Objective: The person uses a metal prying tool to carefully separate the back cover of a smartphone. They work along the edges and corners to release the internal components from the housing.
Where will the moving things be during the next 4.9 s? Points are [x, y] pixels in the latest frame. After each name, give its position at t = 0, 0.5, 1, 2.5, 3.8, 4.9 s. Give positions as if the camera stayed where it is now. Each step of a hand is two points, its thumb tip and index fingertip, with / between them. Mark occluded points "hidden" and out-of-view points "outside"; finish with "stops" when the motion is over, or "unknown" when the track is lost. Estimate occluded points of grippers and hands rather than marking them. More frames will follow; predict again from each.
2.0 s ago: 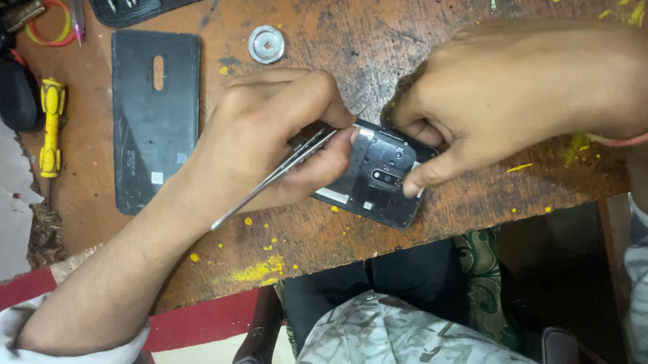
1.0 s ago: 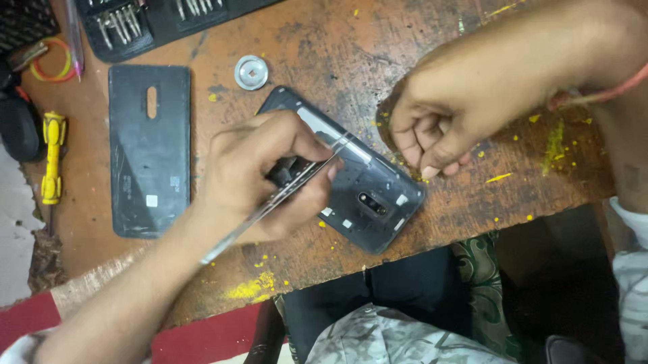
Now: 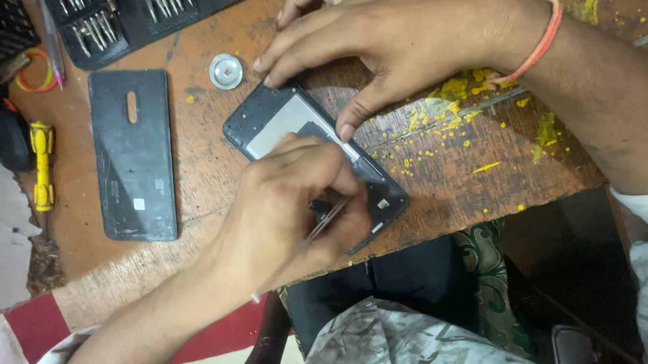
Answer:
metal tweezers (prying tool): [309, 241] [289, 227] [279, 221] [283, 226] [306, 250] [326, 270]
left hand: [352, 211]/[340, 201] [338, 193]/[326, 192] [327, 179]/[313, 180] [328, 182]/[311, 182] [350, 210]/[330, 207] [360, 225]/[355, 218]
right hand: [355, 138]/[266, 80] [333, 131]/[262, 82] [334, 131]/[258, 83] [330, 131]/[260, 85] [330, 137]/[261, 87] [332, 141]/[264, 90]

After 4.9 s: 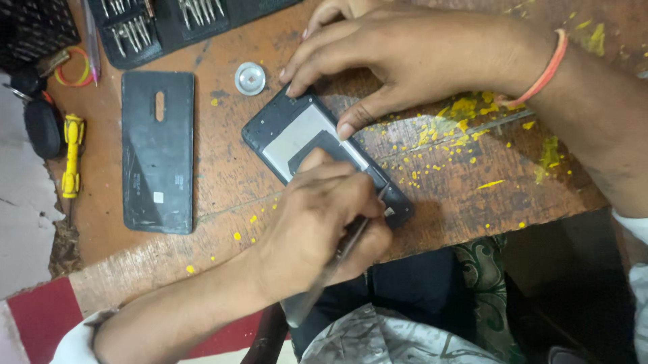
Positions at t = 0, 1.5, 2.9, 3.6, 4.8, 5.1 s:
metal tweezers (prying tool): [334, 263] [327, 253] [326, 258] [322, 249] [328, 261] [331, 255]
left hand: [368, 224]/[365, 216] [363, 217]/[356, 209] [364, 218]/[355, 211] [366, 208]/[353, 203] [367, 217]/[361, 216] [376, 225]/[363, 220]

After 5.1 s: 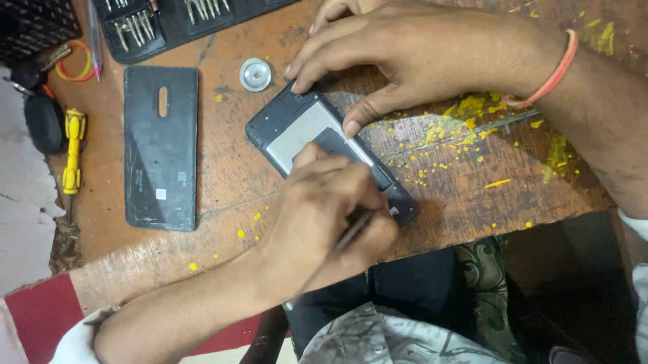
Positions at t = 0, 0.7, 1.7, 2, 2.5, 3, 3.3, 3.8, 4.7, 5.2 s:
black smartphone without back cover: [331, 167] [329, 169] [332, 171] [333, 170] [332, 170] [333, 174] [333, 176] [326, 174] [315, 178] [319, 177]
metal tweezers (prying tool): [334, 253] [334, 257] [332, 255] [347, 268] [341, 261] [338, 244] [338, 253] [242, 209] [253, 187] [288, 212]
left hand: [380, 222]/[367, 217] [378, 215]/[370, 209] [377, 211]/[366, 211] [383, 224]/[378, 224] [381, 224]/[376, 223] [380, 214]/[371, 210] [382, 222]/[376, 218] [309, 164]/[303, 163] [313, 116]/[295, 130] [328, 167]/[316, 153]
right hand: [354, 143]/[296, 90] [351, 140]/[293, 88] [352, 143]/[295, 93] [354, 143]/[293, 93] [354, 140]/[294, 91] [353, 142]/[295, 90] [353, 146]/[293, 94] [396, 151]/[400, 138] [412, 190]/[429, 180] [380, 145]/[362, 101]

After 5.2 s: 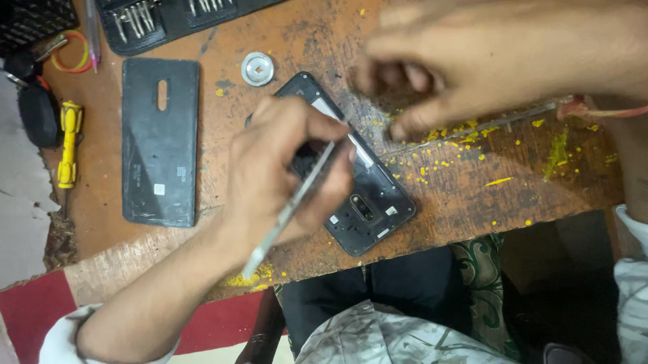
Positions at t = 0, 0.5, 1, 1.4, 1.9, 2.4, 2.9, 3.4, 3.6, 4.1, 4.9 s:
black smartphone without back cover: [331, 164] [329, 163] [333, 163] [330, 166] [332, 166] [330, 166] [331, 167] [331, 167] [325, 164] [315, 151] [312, 133]
metal tweezers (prying tool): [300, 197] [269, 175] [308, 231] [320, 216] [310, 205] [300, 196] [305, 191] [313, 190] [276, 163] [253, 144] [204, 166]
left hand: [340, 154]/[330, 139] [326, 148]/[314, 132] [350, 195]/[341, 195] [351, 189]/[344, 184] [346, 174]/[340, 172] [342, 166]/[327, 160] [348, 161]/[335, 160] [347, 167]/[332, 161] [333, 148]/[315, 143] [300, 111]/[287, 113] [273, 119]/[252, 100]
right hand: [388, 136]/[372, 91] [401, 177]/[384, 114] [341, 96]/[318, 59] [339, 118]/[300, 73] [341, 116]/[301, 72] [337, 114]/[300, 73] [340, 112]/[302, 73] [342, 115]/[303, 73] [329, 114]/[302, 68] [348, 210]/[388, 112] [357, 165]/[358, 160]

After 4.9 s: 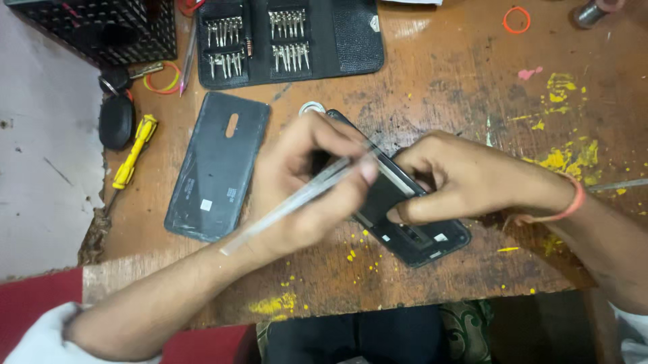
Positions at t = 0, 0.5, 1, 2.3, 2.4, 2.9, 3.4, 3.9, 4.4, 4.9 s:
black smartphone without back cover: [385, 188] [380, 176] [377, 174] [374, 168] [374, 169] [376, 166] [378, 171] [373, 172] [374, 181] [361, 185]
metal tweezers (prying tool): [301, 198] [308, 206] [322, 221] [316, 205] [314, 203] [310, 193] [311, 201] [317, 211] [314, 216] [310, 239]
left hand: [367, 172]/[352, 156] [360, 175]/[336, 176] [372, 198]/[346, 192] [357, 167]/[336, 166] [358, 174]/[339, 170] [351, 156]/[332, 153] [352, 165]/[335, 155] [360, 191]/[343, 180] [353, 190]/[333, 176] [353, 200]/[358, 181]
right hand: [403, 220]/[402, 216] [400, 206]/[414, 201] [389, 203]/[410, 200] [396, 198]/[389, 196] [394, 199]/[388, 196] [396, 196]/[400, 197] [397, 197]/[397, 196] [394, 192]/[396, 192] [391, 199]/[399, 194] [386, 171]/[389, 163]

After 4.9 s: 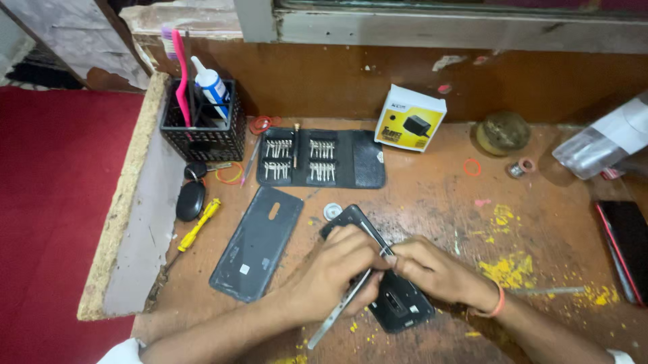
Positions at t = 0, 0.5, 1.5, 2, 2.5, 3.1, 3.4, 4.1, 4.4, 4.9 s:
metal tweezers (prying tool): [346, 300] [347, 298] [344, 296] [340, 289] [337, 281] [340, 292] [343, 293] [336, 283] [326, 265] [324, 244]
left hand: [376, 276]/[382, 263] [379, 283]/[375, 270] [375, 277]/[370, 264] [372, 271]/[367, 260] [370, 266]/[367, 255] [369, 272]/[363, 261] [371, 271]/[370, 260] [365, 250]/[356, 244] [358, 237]/[354, 228] [359, 236]/[355, 229]
right hand: [396, 261]/[397, 256] [389, 271]/[386, 269] [389, 255]/[407, 262] [382, 272]/[399, 272] [395, 273]/[389, 269] [393, 272]/[405, 272] [394, 273]/[405, 269] [395, 275]/[404, 271] [394, 271]/[404, 272] [391, 257]/[389, 261]

